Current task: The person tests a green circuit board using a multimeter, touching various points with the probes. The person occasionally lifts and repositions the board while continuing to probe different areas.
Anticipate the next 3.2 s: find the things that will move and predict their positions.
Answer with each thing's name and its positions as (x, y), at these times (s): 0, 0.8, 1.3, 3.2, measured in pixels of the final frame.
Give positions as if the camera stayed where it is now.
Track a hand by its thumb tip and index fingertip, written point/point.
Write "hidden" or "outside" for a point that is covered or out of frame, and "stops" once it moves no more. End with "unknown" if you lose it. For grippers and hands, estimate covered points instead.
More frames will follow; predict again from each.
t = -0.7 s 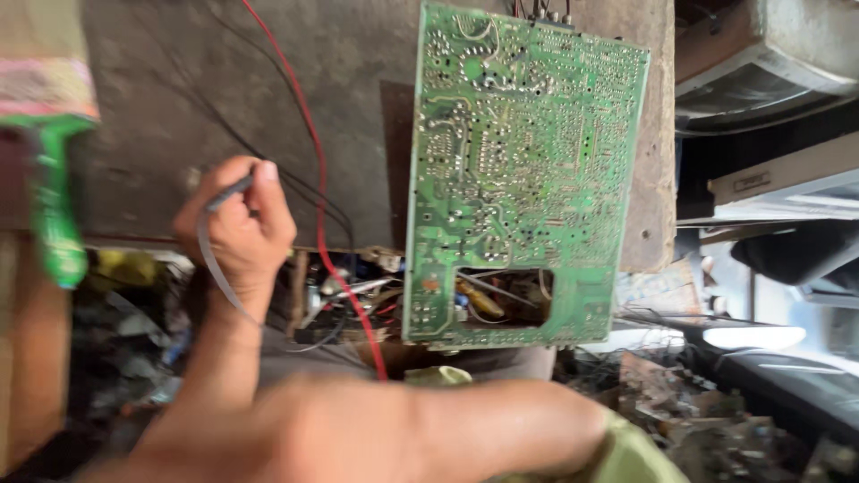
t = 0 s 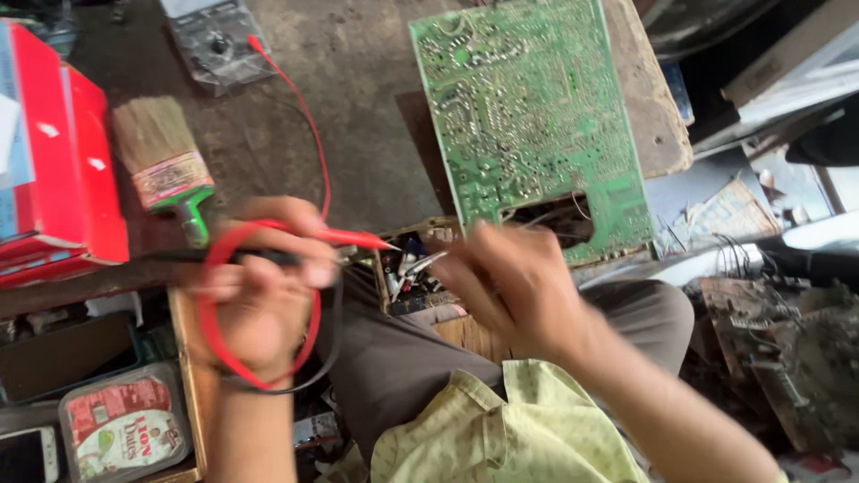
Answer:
red multimeter probe with lead: (329, 236) outside (241, 75) hidden
black multimeter probe with lead: (242, 256) outside (195, 76) hidden
wooden drawer of small parts and tools: (450, 272) (482, 241) (466, 236) (466, 236)
left hand: (246, 263)/(300, 236) outside (262, 103)/(225, 113) unknown
right hand: (448, 279)/(457, 274) (494, 248)/(522, 227) (521, 274)/(545, 246) (580, 287)/(584, 274)

